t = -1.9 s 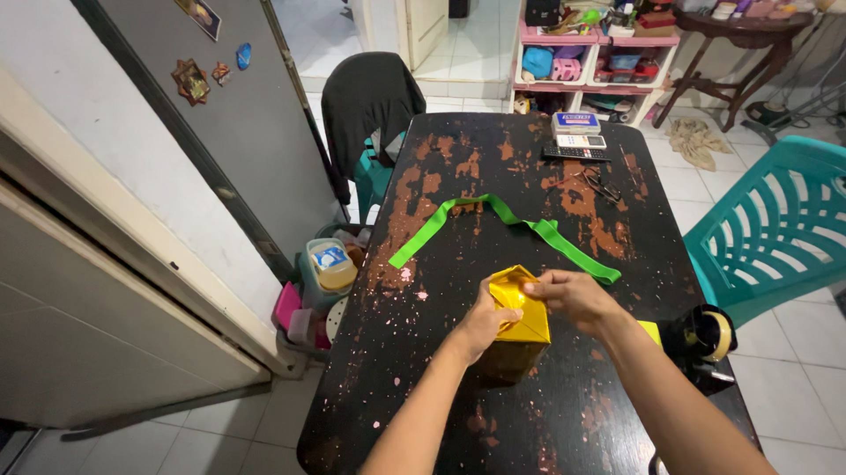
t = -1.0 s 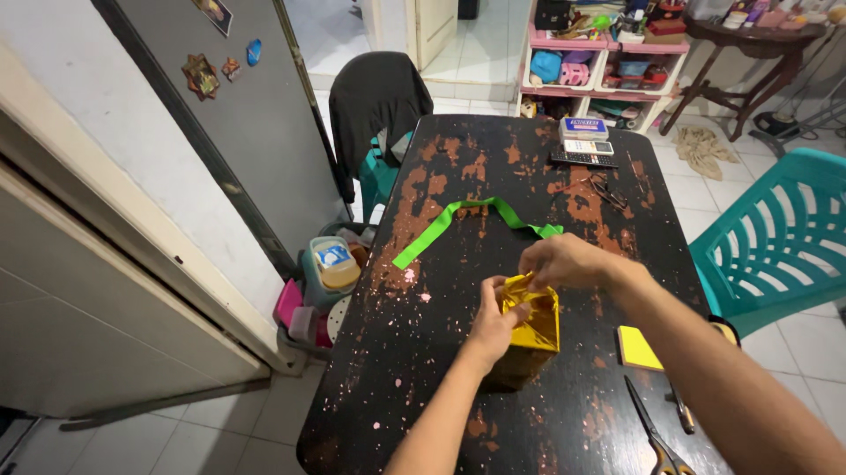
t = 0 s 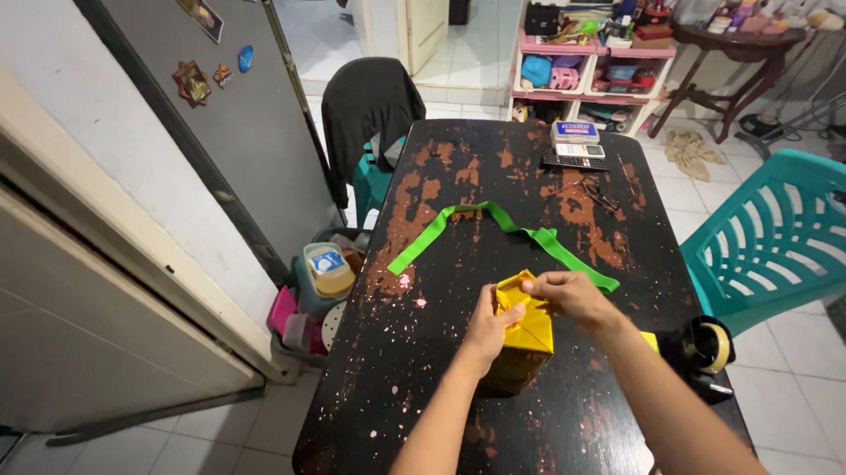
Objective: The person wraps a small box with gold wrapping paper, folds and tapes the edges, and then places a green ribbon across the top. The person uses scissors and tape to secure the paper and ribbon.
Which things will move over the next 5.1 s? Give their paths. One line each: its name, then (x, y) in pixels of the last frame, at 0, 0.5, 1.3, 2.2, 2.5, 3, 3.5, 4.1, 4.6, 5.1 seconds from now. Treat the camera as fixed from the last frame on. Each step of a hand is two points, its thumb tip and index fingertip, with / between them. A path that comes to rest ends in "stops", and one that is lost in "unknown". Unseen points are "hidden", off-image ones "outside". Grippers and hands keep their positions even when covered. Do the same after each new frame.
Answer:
left hand: (521, 306)/(512, 289) (507, 293)/(510, 286) (508, 299)/(514, 295) (509, 297)/(513, 295) (512, 298)/(511, 288) (516, 299)/(514, 288) (520, 299)/(515, 288) (513, 299)/(502, 285) (512, 297)/(494, 281) (520, 301)/(503, 298)
right hand: (525, 284)/(527, 295) (536, 288)/(532, 295) (520, 288)/(519, 277) (517, 275)/(518, 283) (524, 286)/(519, 282) (527, 294)/(522, 285) (524, 293)/(540, 284) (533, 272)/(528, 288) (537, 281)/(530, 268) (527, 280)/(517, 276)

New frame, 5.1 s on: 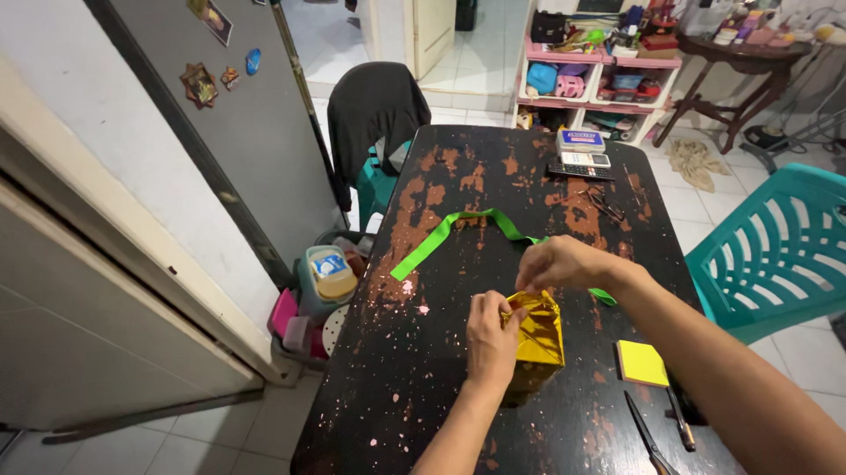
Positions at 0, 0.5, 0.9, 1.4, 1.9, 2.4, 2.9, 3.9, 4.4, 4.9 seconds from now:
left hand: (524, 311)/(506, 307) (526, 314)/(517, 310) (523, 325)/(508, 309) (521, 324)/(509, 305) (520, 313)/(514, 311) (519, 311)/(509, 318) (516, 308)/(505, 315) (521, 319)/(525, 298) (510, 316)/(511, 312) (518, 305)/(518, 303)
right hand: (530, 290)/(520, 285) (543, 282)/(537, 285) (537, 294)/(522, 292) (535, 300)/(517, 294) (537, 300)/(524, 294) (533, 293)/(529, 291) (533, 292)/(531, 293) (534, 283)/(531, 291) (529, 290)/(527, 291) (540, 276)/(530, 264)

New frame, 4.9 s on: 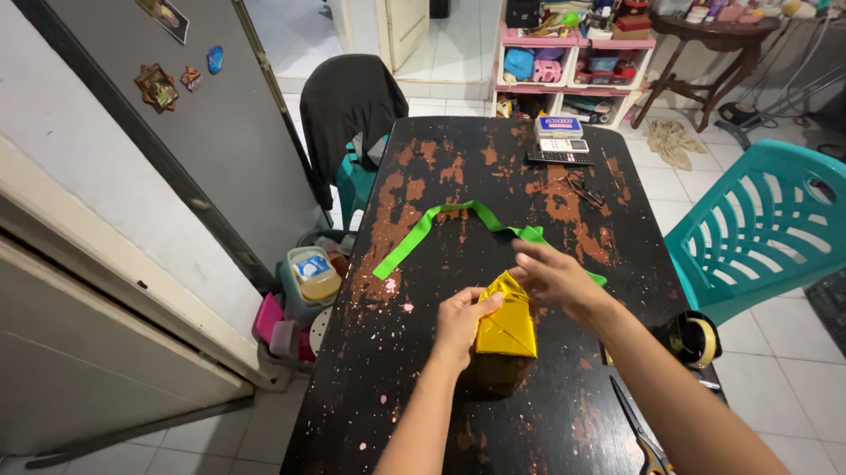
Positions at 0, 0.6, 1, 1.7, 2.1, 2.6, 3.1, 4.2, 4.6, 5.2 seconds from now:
box wrapped in gold paper: (502, 335) (510, 335) (511, 339) (510, 349) (507, 347) (515, 345) (521, 346) (523, 335) (523, 333) (483, 337)
black tape dispenser: (686, 346) (686, 346) (686, 346) (686, 346) (686, 346) (686, 346) (686, 346) (686, 347) (689, 347) (717, 350)
left hand: (499, 298)/(499, 296) (497, 299)/(503, 299) (502, 309)/(506, 302) (491, 312)/(503, 307) (484, 316)/(496, 320) (501, 313)/(504, 314) (512, 332)/(526, 321) (517, 365)/(525, 318) (517, 358)/(524, 312) (468, 331)/(483, 320)
right hand: (519, 268)/(510, 256) (530, 305)/(523, 305) (528, 311)/(523, 309) (522, 326)/(521, 306) (512, 346)/(519, 316) (510, 355)/(521, 336) (543, 310)/(527, 303) (701, 360)/(693, 369) (704, 364)/(691, 368) (706, 369)/(690, 377)

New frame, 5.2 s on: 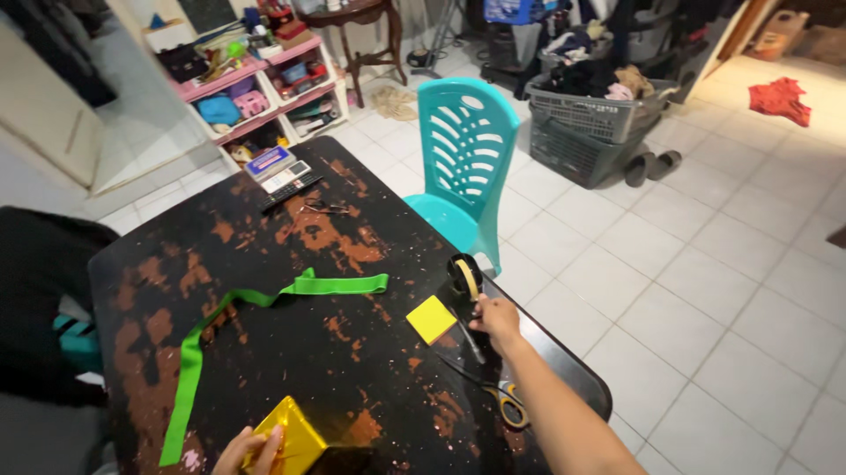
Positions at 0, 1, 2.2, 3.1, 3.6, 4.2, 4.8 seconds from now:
box wrapped in gold paper: (293, 441) (289, 444) (292, 459) (277, 466) (278, 470) (282, 456) (291, 452)
black tape dispenser: (467, 286) (460, 315) (452, 330) stops
left hand: (276, 447)/(278, 429) outside/(278, 431) outside/(255, 448) outside/(237, 474) outside/(240, 474) outside/(261, 454) (310, 471)/(271, 410)
right hand: (481, 294)/(477, 308) (471, 343)/(479, 344) (483, 357)/(488, 360) (292, 432)/(310, 410) (285, 433)/(310, 414) (290, 443)/(323, 411) (333, 420)/(360, 404)

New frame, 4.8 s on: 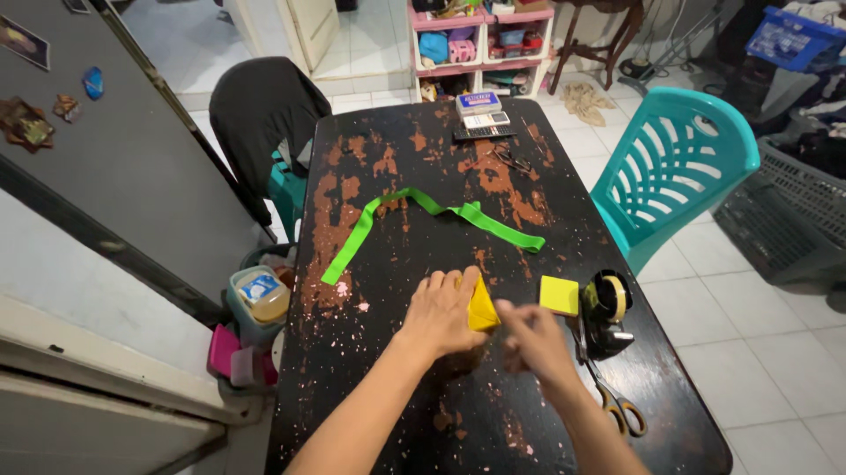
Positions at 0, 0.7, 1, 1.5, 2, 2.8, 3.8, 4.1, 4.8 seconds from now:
box wrapped in gold paper: (473, 314) (484, 325) (475, 341) (477, 338) (476, 319) (464, 313) (462, 328) (462, 319) (449, 314)
left hand: (481, 336)/(473, 276) (446, 378)/(414, 307) (476, 378)/(443, 295) (494, 373)/(444, 310) (492, 347)/(446, 293) (481, 344)/(446, 311) (466, 358)/(444, 293) (466, 312)/(431, 288) (420, 285)/(429, 278)
right hand: (502, 315)/(517, 320) (495, 363)/(508, 288) (483, 377)/(487, 298) (490, 362)/(494, 346) (488, 333)/(496, 323) (476, 329)/(480, 318) (458, 285)/(453, 264) (461, 262)/(455, 263) (472, 297)/(482, 286)

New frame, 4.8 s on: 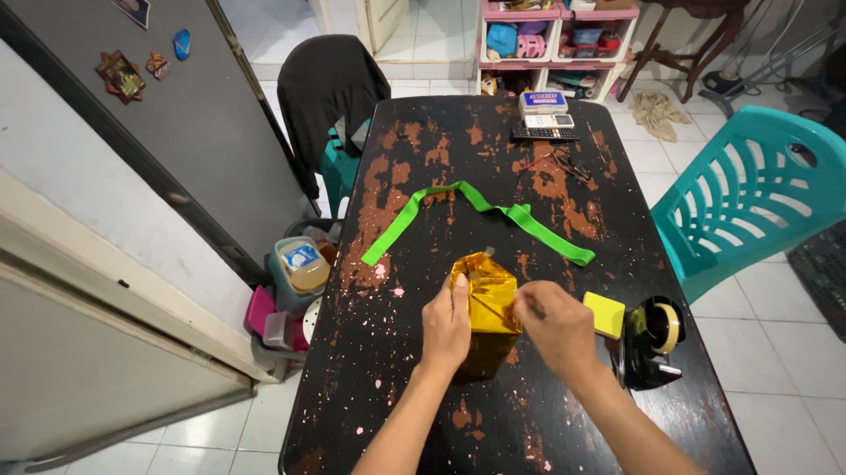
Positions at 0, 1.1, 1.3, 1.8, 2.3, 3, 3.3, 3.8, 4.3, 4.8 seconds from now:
left hand: (459, 280)/(468, 275) (473, 256)/(475, 260) (468, 255)/(473, 254) (494, 342)/(458, 259) (501, 350)/(477, 267) (506, 342)/(463, 270) (484, 360)/(462, 273) (474, 342)/(463, 276) (501, 355)/(460, 279) (493, 337)/(464, 285)
right hand: (511, 301)/(523, 291) (499, 285)/(508, 279) (495, 285)/(490, 265) (476, 306)/(494, 289) (480, 297)/(495, 277) (468, 269)/(486, 250) (514, 342)/(508, 334) (516, 327)/(515, 317) (496, 311)/(496, 283) (487, 293)/(484, 272)

